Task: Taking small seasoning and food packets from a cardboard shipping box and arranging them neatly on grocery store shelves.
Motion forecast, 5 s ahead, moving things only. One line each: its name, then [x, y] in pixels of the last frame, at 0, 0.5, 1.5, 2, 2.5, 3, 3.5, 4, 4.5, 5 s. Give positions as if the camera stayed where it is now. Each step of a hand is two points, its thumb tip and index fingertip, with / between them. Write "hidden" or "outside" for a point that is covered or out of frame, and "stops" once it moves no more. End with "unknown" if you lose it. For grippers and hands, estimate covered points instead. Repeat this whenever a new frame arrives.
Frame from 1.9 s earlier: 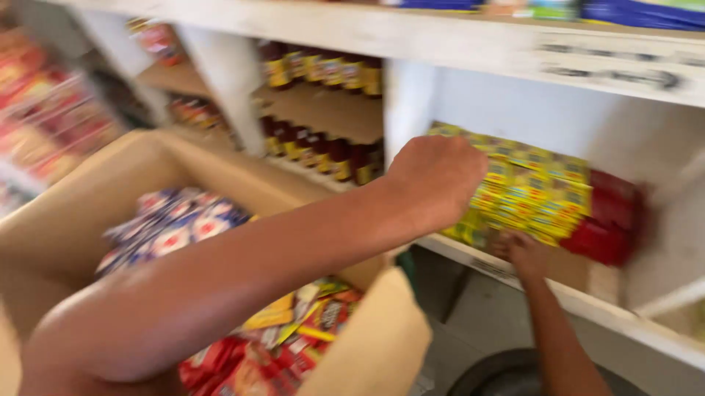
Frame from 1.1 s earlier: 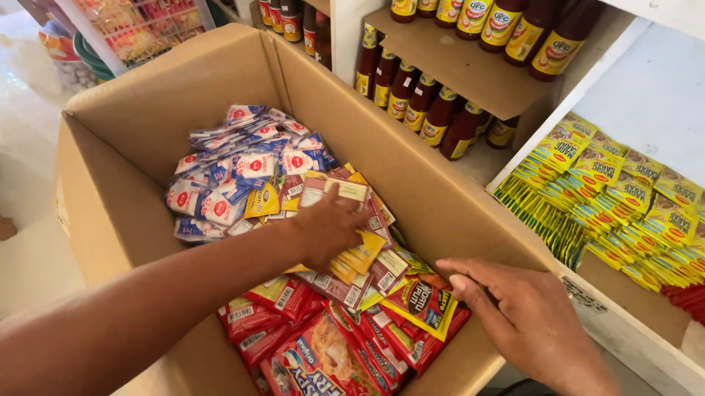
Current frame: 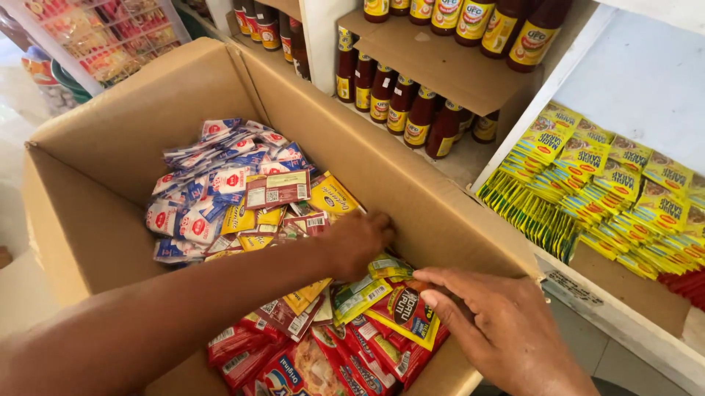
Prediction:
yellow-green Knorr seasoning packet: hidden hidden hidden [364, 243] [457, 229] [496, 235] outside [668, 275] [605, 252] [583, 249]
left hand: [364, 263]/[382, 240] [386, 249]/[385, 248] [359, 320]/[360, 281] [351, 239]/[356, 234] [429, 250]/[434, 229] [473, 219]/[462, 201] outside [673, 262]/[668, 258] [625, 238]/[622, 235] [604, 225]/[596, 218]
right hand: [428, 298]/[419, 272] [428, 297]/[423, 272] [425, 292]/[422, 262] [447, 276]/[441, 242] [496, 245]/[484, 241] [584, 256]/[568, 248] outside [674, 280]/[671, 284] [611, 258]/[609, 258] [601, 251]/[604, 258]

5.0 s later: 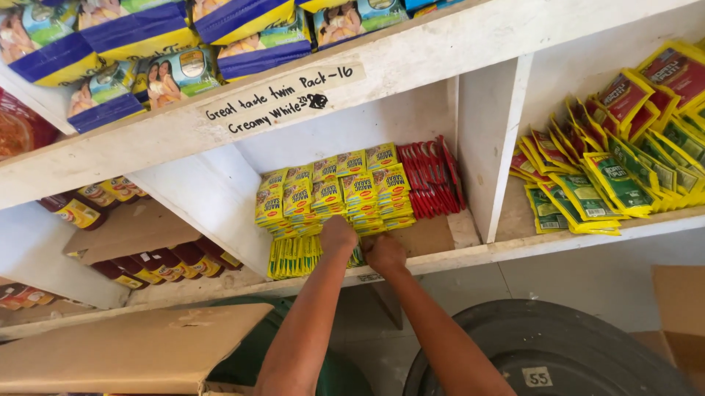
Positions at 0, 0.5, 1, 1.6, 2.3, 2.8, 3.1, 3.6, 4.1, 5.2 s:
left hand: [349, 231]/[344, 230] [348, 230]/[345, 228] [337, 215]/[336, 208] outside outside outside outside outside outside outside
right hand: [368, 247]/[379, 246] [357, 249]/[358, 245] [354, 246]/[363, 245] [228, 298]/[221, 284] outside outside outside outside outside outside

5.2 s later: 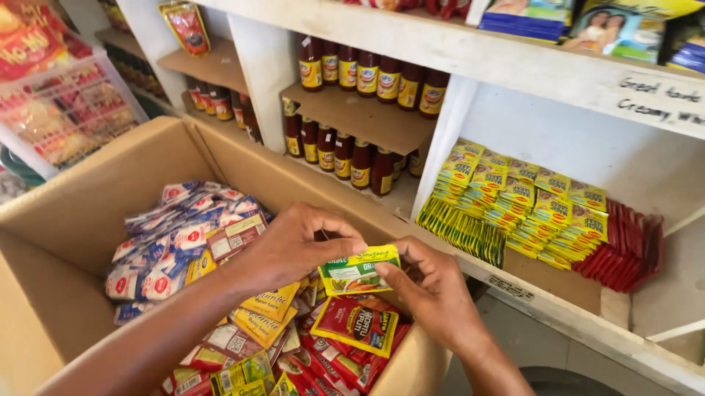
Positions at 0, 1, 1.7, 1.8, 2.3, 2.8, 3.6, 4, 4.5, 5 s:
yellow-green Knorr seasoning packet: [360, 271] [544, 253] [517, 258] [519, 259] hidden hidden hidden hidden hidden hidden
yellow Maggi Magic Sarap packet: [242, 376] [242, 376] [242, 376] [242, 376] [242, 376] [242, 376] [242, 376] [242, 376] [281, 340] [300, 299]
left hand: [360, 254]/[362, 252] [553, 247]/[547, 240] [524, 237]/[519, 235] [525, 237]/[520, 234] [545, 236]/[542, 233] [505, 210]/[505, 209] [264, 340]/[270, 327] [264, 370]/[269, 350] [277, 323]/[273, 317] [283, 296]/[277, 300]
right hand: [381, 268]/[378, 261] [553, 264]/[554, 261] [528, 257]/[529, 260] [530, 256]/[534, 253] [524, 255]/[527, 255] [543, 237]/[543, 229] [374, 321]/[373, 287] [387, 321]/[383, 286] [380, 322]/[378, 285] [363, 315]/[364, 279]

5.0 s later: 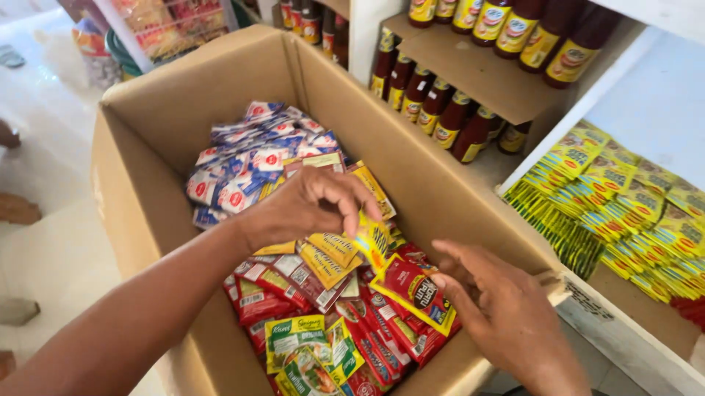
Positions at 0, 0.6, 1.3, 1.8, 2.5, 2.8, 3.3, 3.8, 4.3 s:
yellow Maggi Magic Sarap packet: [372, 242] [518, 257] outside [680, 204] [677, 188] [674, 191] hidden hidden hidden
left hand: [357, 233]/[351, 236] [435, 248]/[447, 262] [696, 197]/[684, 166] [659, 189]/[654, 171] [678, 182]/[686, 169] [676, 178]/[682, 167] outside/[673, 162] [433, 255]/[426, 259] [342, 323]/[354, 315]
right hand: [434, 279]/[441, 242] [571, 280]/[551, 223] outside [676, 228]/[683, 233] [669, 204]/[678, 199] [678, 211]/[675, 203] outside [505, 272]/[494, 247] [447, 305]/[440, 273]

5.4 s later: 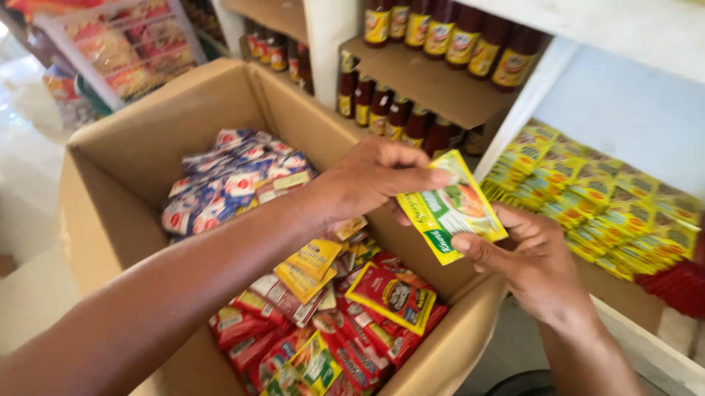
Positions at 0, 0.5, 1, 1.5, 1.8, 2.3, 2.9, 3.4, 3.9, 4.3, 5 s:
yellow-green Knorr seasoning packet: [452, 207] [569, 183] outside [606, 262] [588, 261] [586, 257] hidden hidden hidden hidden hidden
left hand: [449, 182]/[446, 197] [538, 214]/[531, 211] [682, 224]/[658, 223] [585, 257]/[575, 254] [575, 254]/[566, 252] [582, 246]/[574, 236] [621, 227]/[616, 221] [653, 252]/[652, 240] [363, 225]/[348, 216] [365, 280]/[370, 269] [342, 324]/[345, 322]
right hand: [458, 241]/[455, 220] [573, 211]/[562, 204] [701, 251]/[682, 246] [614, 277]/[606, 276] [599, 267]/[596, 268] [594, 259]/[594, 268] [589, 262]/[586, 256] [579, 256]/[574, 261] [592, 236]/[591, 223] [450, 285]/[441, 271] [471, 270]/[464, 257]

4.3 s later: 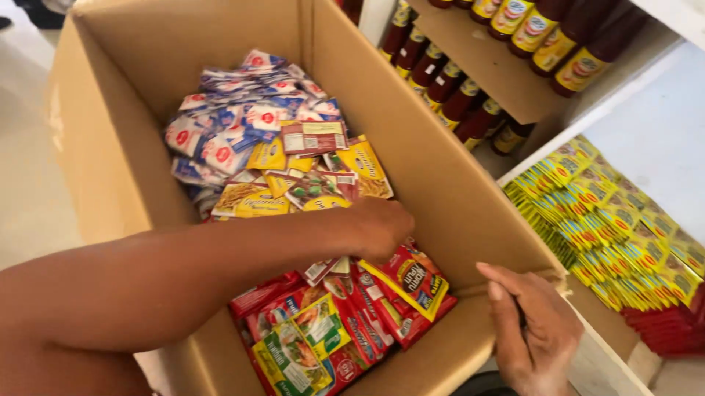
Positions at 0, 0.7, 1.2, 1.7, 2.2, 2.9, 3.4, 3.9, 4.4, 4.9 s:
yellow-green Knorr seasoning packet: [322, 326] [322, 326] [330, 340] [666, 279] outside [661, 326] [606, 297] [610, 299] [604, 296] hidden
left hand: [378, 253]/[386, 243] [339, 291]/[342, 289] [294, 319]/[301, 302] [641, 269]/[615, 264] outside [653, 320]/[640, 312] [603, 288]/[598, 286] [618, 285]/[614, 285] [608, 274]/[604, 266] outside
right hand: [491, 287]/[484, 270] [510, 274]/[504, 258] [521, 277]/[514, 260] outside/[688, 285] outside [675, 343]/[660, 339] [613, 308]/[609, 307] [611, 302]/[604, 305] [604, 308]/[602, 300] [611, 318]/[618, 304]

